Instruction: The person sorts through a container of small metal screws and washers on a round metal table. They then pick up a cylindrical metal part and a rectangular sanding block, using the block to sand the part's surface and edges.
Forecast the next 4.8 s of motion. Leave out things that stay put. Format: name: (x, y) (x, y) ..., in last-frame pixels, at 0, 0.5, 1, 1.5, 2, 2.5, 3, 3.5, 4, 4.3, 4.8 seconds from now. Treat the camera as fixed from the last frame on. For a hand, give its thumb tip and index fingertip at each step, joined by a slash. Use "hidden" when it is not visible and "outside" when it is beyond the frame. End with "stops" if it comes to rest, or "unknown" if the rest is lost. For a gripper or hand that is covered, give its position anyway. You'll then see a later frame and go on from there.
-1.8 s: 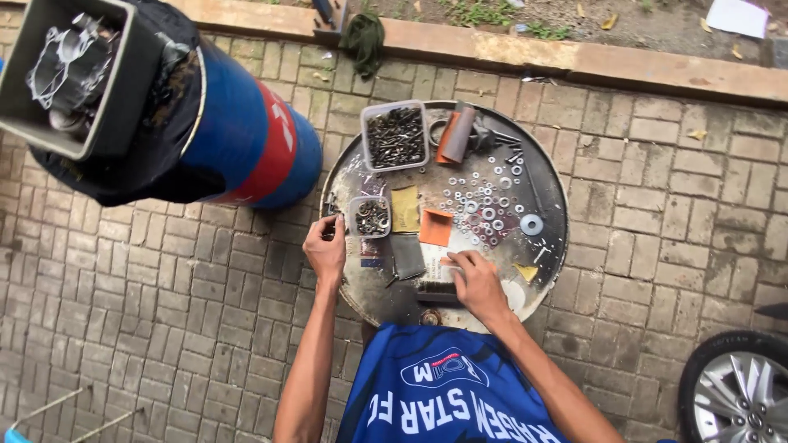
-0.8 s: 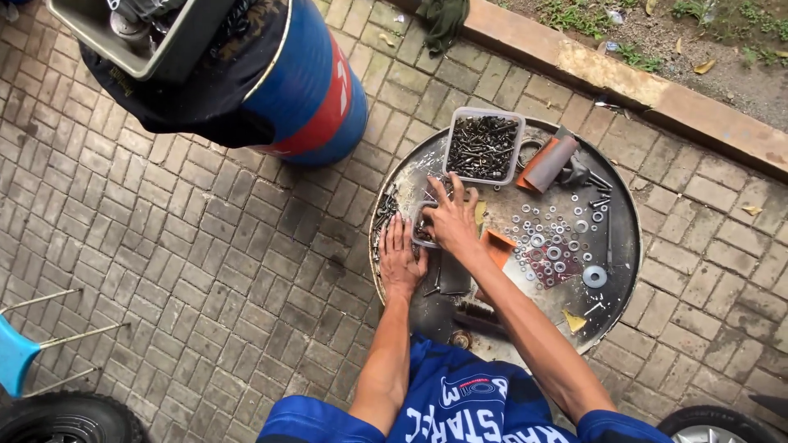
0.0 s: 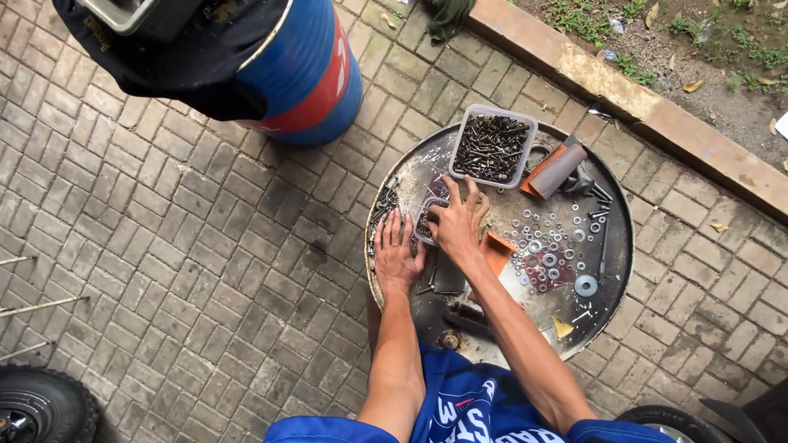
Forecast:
right hand: (429, 225)/(435, 216) (446, 220)/(445, 215) (424, 227)/(428, 219) (446, 215)/(446, 210) (439, 215)/(444, 212) (435, 216)/(443, 211) (438, 236)/(439, 226) (444, 215)/(447, 215) (440, 229)/(448, 219) (447, 220)/(449, 217) (448, 233)/(461, 222)

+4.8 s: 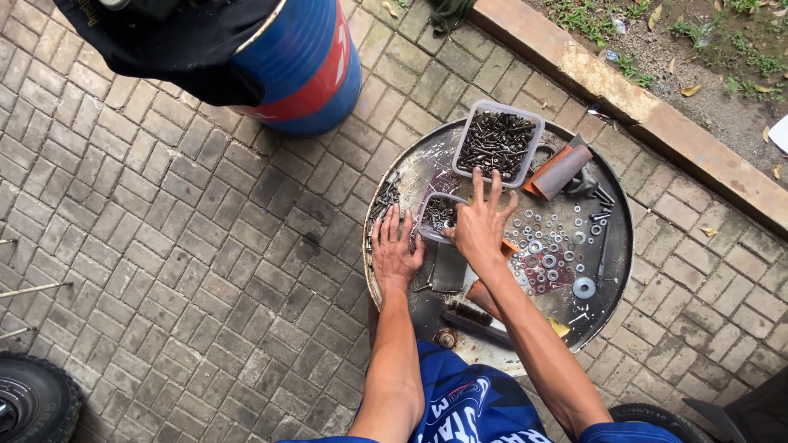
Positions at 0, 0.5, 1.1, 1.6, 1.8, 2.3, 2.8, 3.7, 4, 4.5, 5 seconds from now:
right hand: (447, 232)/(461, 221) (461, 213)/(462, 211) (454, 212)/(459, 210) (453, 219)/(461, 216) (454, 208)/(455, 206) (467, 254)/(462, 231) (469, 254)/(459, 224) (466, 255)/(467, 240) (474, 248)/(475, 242) (455, 271)/(462, 228) (454, 265)/(457, 238)

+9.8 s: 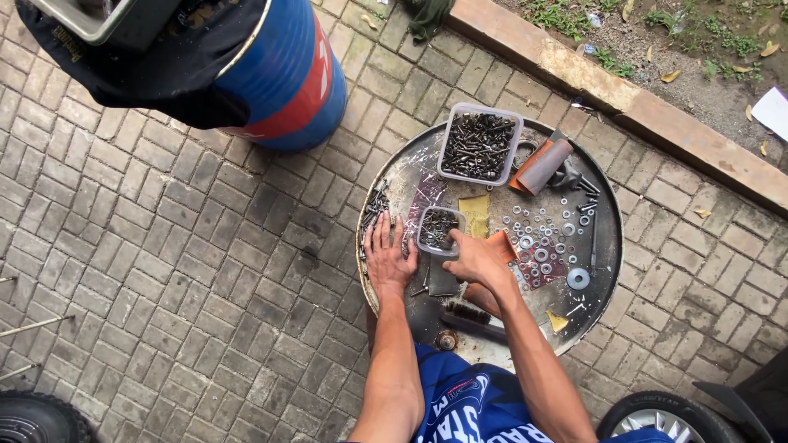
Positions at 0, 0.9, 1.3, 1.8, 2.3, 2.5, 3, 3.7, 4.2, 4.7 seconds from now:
right hand: (441, 268)/(444, 249) (444, 263)/(440, 225) (450, 267)/(448, 243) (437, 227)/(436, 216) (454, 226)/(456, 224) (451, 231)/(453, 224) (447, 223)/(447, 220) (455, 227)/(457, 225) (446, 227)/(448, 223) (445, 224)/(448, 220)

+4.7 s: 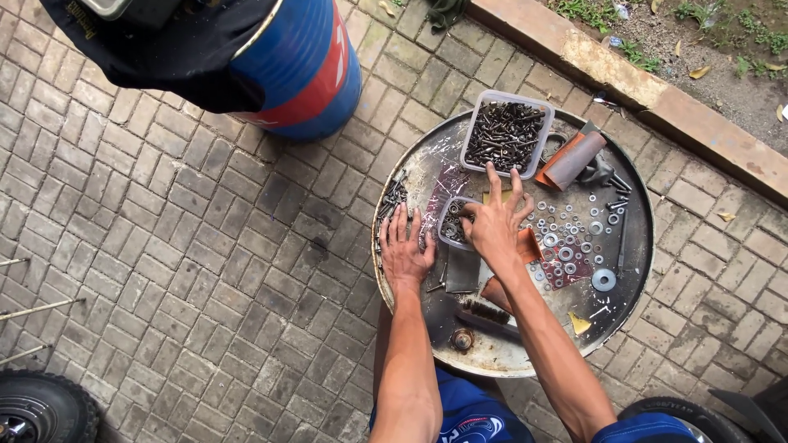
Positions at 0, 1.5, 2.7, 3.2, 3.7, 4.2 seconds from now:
small clear plastic tub of screws and washers: (459, 223) (458, 219) (473, 233) stops
small metal washer: hidden hidden (483, 274) (476, 280) (474, 277) (428, 223)
left hand: (428, 234)/(417, 208) (429, 232)/(419, 208) (436, 259)/(427, 230) (474, 277)/(481, 263) (473, 276)/(480, 265) (425, 229)/(430, 220)
right hand: (465, 221)/(468, 217) (459, 221)/(466, 217) (477, 280)/(492, 264) (500, 291)/(505, 272) (487, 298)/(507, 270) (478, 250)/(490, 245)

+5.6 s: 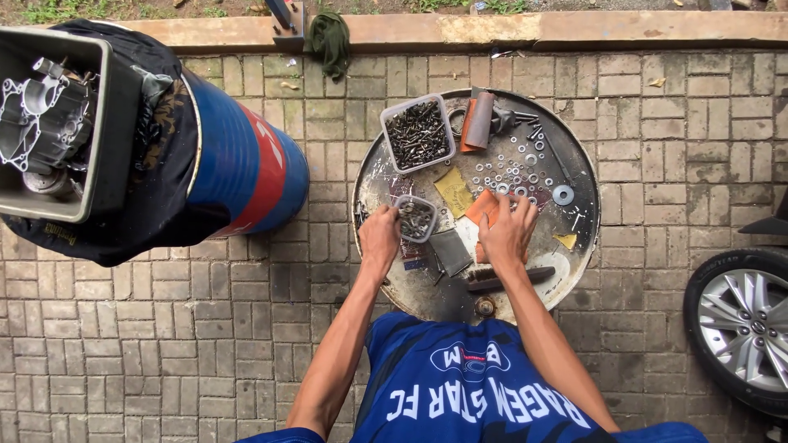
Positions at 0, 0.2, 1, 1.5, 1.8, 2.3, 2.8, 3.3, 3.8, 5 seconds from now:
small clear plastic tub of screws and washers: (415, 219) (393, 208) (386, 208) stops
small folded orange sandpaper piece: (483, 208) (475, 217) (421, 207) (421, 207) (421, 207) (421, 207) (421, 207) (421, 207) (436, 195) (418, 253)
left hand: (399, 223)/(399, 221) (380, 216)/(378, 215) (388, 235)/(385, 228) (387, 228)/(384, 220) (375, 224)/(385, 227) (347, 242)/(351, 259) (372, 252)/(374, 266) (358, 251)/(362, 260) (371, 240)/(376, 251) (410, 250)/(406, 259)
right hand: (487, 217)/(497, 198) (491, 208)/(497, 202) (425, 196)/(434, 184) (449, 177)/(450, 169) (429, 191)/(431, 183) (403, 185)/(404, 185) (406, 185)/(412, 179) (424, 226)/(427, 224) (435, 220)/(433, 214) (456, 193)/(455, 191)

